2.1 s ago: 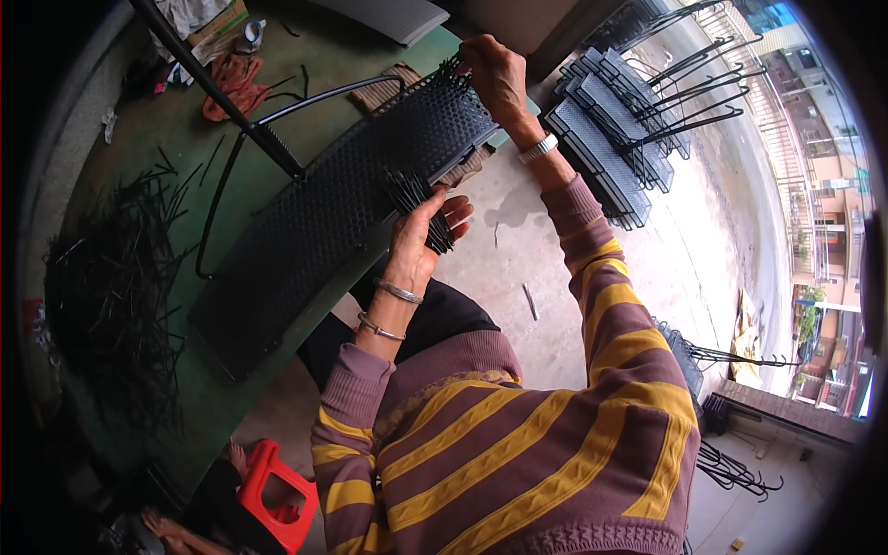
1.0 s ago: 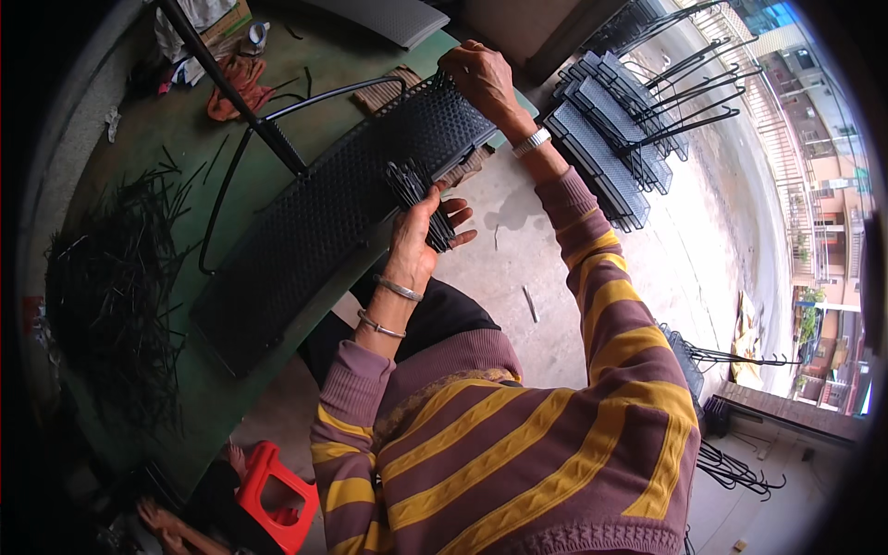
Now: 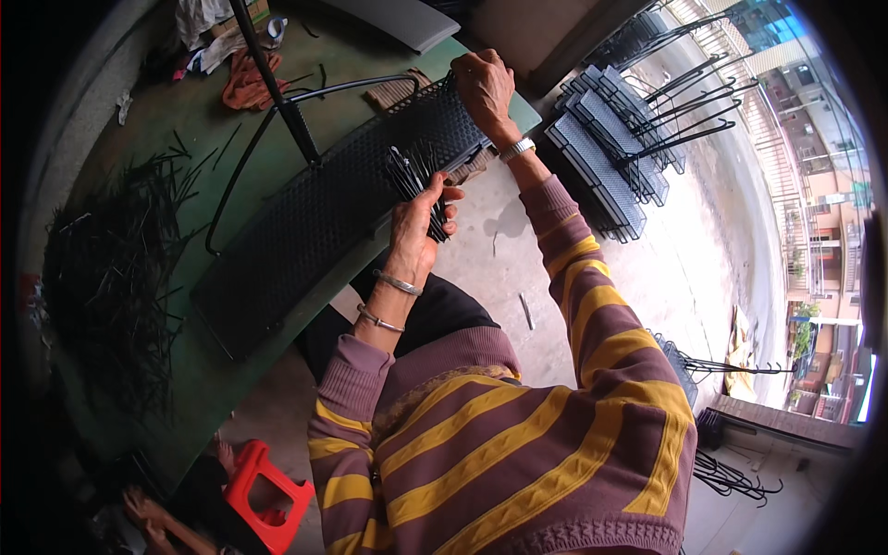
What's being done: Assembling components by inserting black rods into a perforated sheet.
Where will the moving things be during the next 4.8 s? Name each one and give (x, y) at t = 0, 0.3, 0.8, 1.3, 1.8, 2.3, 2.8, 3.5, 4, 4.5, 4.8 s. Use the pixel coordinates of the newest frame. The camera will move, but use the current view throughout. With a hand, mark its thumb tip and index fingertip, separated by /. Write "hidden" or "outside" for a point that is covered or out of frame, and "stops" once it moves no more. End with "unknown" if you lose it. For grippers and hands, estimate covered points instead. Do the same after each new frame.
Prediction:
thin black rod: hidden hidden hidden hidden hidden hidden (445, 164) (483, 80) (478, 81) (474, 82) (468, 82)
left hand: (438, 171)/(447, 178) (436, 172)/(443, 174) (442, 172)/(448, 176) (449, 170)/(449, 173) (450, 174)/(449, 176) (452, 172)/(455, 172) (457, 176)/(460, 180) (452, 178)/(460, 183) (453, 182)/(458, 183) (447, 184)/(457, 183) (444, 188)/(451, 186)
right hand: (456, 66)/(455, 65) (465, 65)/(464, 63) (460, 75)/(452, 61) (449, 80)/(449, 58) (456, 77)/(456, 56) (457, 149)/(451, 143) (456, 152)/(451, 151) (497, 64)/(492, 65) (491, 67)/(487, 64) (486, 74)/(481, 71) (478, 70)/(474, 66)

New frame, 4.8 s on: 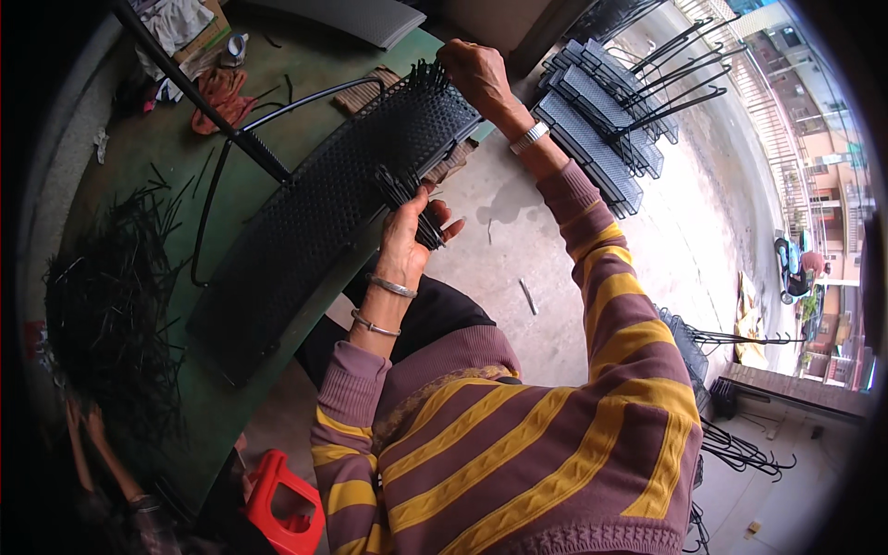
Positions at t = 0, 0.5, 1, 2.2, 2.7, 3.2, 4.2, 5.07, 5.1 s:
thin black rod: hidden hidden hidden (472, 81) (464, 75) (458, 77) (453, 76) hidden hidden
right hand: (448, 60)/(443, 56) (442, 66)/(437, 66) (446, 71)/(446, 59) (493, 73)/(491, 71) (480, 66)/(478, 61) (476, 58)/(473, 61) (460, 65)/(459, 66) (464, 79)/(466, 80) (464, 81)/(468, 83)

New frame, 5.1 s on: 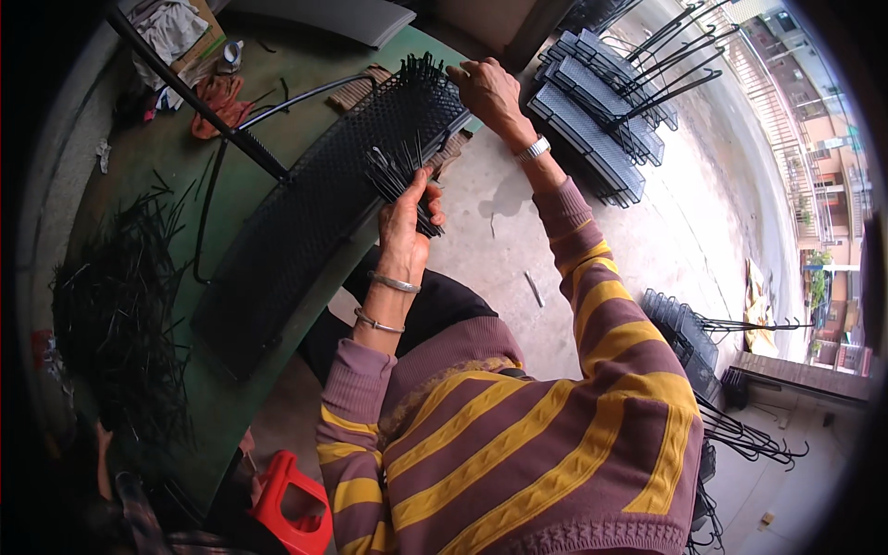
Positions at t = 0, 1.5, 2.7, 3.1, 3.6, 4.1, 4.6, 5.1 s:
bundle of thin black rods: (404, 187) (399, 192) (388, 191) (383, 196) (400, 202) (401, 205) (402, 205) (398, 197)
thin black rod: hidden hidden (402, 162) (428, 73) (415, 63) (413, 64) hidden hidden
left hand: (420, 168)/(428, 172) (412, 170)/(422, 176) (408, 173)/(423, 180) (393, 170)/(405, 174) (407, 176)/(422, 177) stops
right hand: (451, 74)/(457, 76) (452, 51)/(455, 52) (413, 145)/(407, 149) (440, 62)/(435, 61) (420, 45)/(422, 44) (420, 48)/(422, 48) (410, 50)/(410, 47) (410, 59)/(407, 57)

